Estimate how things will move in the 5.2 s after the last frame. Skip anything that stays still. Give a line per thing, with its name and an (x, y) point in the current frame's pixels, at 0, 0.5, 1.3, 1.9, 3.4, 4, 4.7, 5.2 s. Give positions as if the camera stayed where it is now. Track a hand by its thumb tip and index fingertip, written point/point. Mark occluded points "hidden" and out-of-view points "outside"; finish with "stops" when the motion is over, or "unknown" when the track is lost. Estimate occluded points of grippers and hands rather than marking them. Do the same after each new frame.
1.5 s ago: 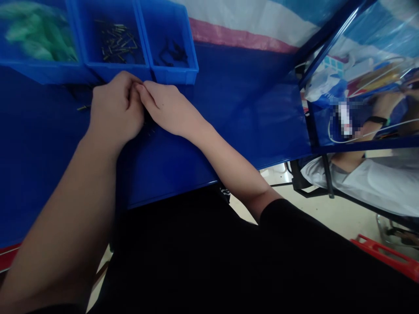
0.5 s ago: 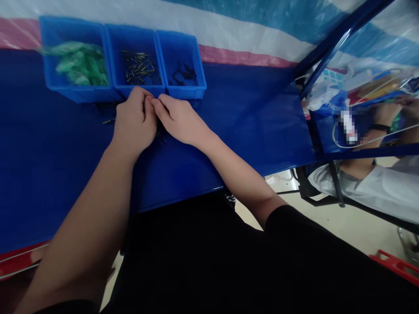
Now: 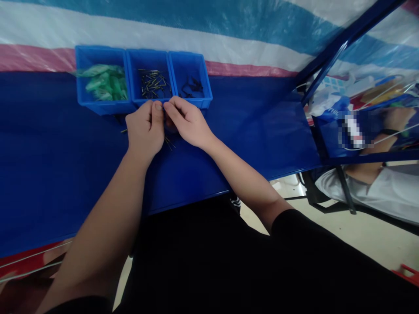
left hand: (159, 101)/(162, 118) (155, 100)/(161, 120) (166, 110)/(163, 106) (161, 106)/(162, 110) (161, 107)/(162, 116) (162, 109)/(164, 117) (163, 109)/(164, 116) (167, 110)/(166, 118)
right hand: (161, 100)/(169, 118) (162, 109)/(161, 114) (164, 104)/(162, 99) (163, 103)/(164, 104) (166, 111)/(163, 108) (167, 113)/(165, 110) (167, 114)/(164, 111) (171, 114)/(166, 114)

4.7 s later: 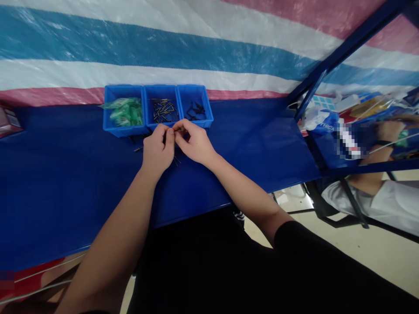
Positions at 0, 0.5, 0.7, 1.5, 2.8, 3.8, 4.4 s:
right hand: (175, 134)/(172, 132) (178, 134)/(173, 135) (178, 134)/(174, 135) (179, 135)/(175, 135) (179, 138)/(172, 134) (178, 142)/(171, 136) (178, 142)/(171, 135)

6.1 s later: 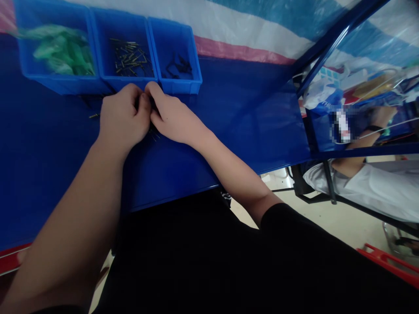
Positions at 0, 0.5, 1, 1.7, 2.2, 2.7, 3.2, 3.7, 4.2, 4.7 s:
right hand: (156, 110)/(142, 96) (155, 111)/(143, 96) (155, 111)/(143, 95) (156, 113)/(142, 93) (158, 114)/(138, 110) (156, 112)/(143, 85) (155, 114)/(143, 82) (155, 115)/(142, 82) (159, 109)/(159, 119) (155, 113)/(143, 100)

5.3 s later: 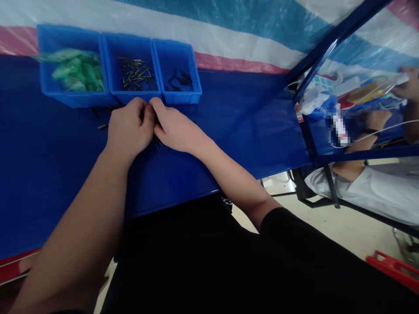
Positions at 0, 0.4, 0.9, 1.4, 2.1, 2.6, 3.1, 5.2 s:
right hand: (157, 123)/(147, 113) (158, 123)/(148, 113) (158, 123)/(148, 113) (157, 123)/(146, 113) (157, 123)/(146, 114) (158, 123)/(149, 113) (159, 122)/(147, 110) (157, 125)/(145, 96)

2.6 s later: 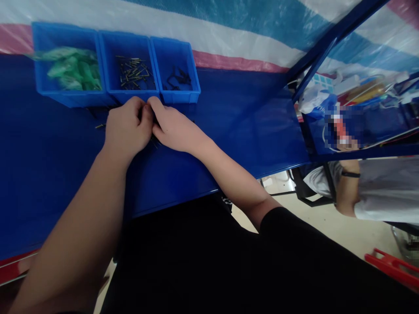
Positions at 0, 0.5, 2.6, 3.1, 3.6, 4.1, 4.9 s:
right hand: (156, 123)/(147, 112) (157, 122)/(145, 110) (156, 124)/(143, 95) (159, 123)/(152, 129) (160, 125)/(144, 108) (157, 132)/(144, 112) (158, 108)/(151, 89)

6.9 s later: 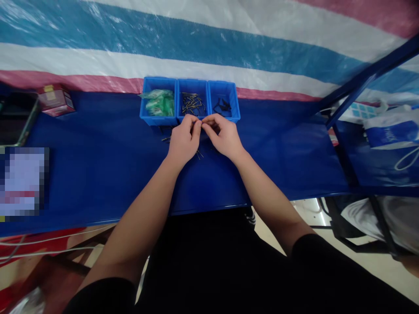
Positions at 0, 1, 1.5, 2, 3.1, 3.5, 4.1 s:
left hand: (200, 121)/(199, 127) (208, 129)/(202, 126) (200, 123)/(200, 123) (200, 120)/(198, 128) (198, 120)/(200, 129) stops
right hand: (203, 125)/(201, 124) (202, 120)/(204, 119) (201, 121)/(205, 122) (201, 120)/(204, 132) (202, 110)/(207, 131) (201, 110)/(207, 131) (201, 114)/(205, 127)

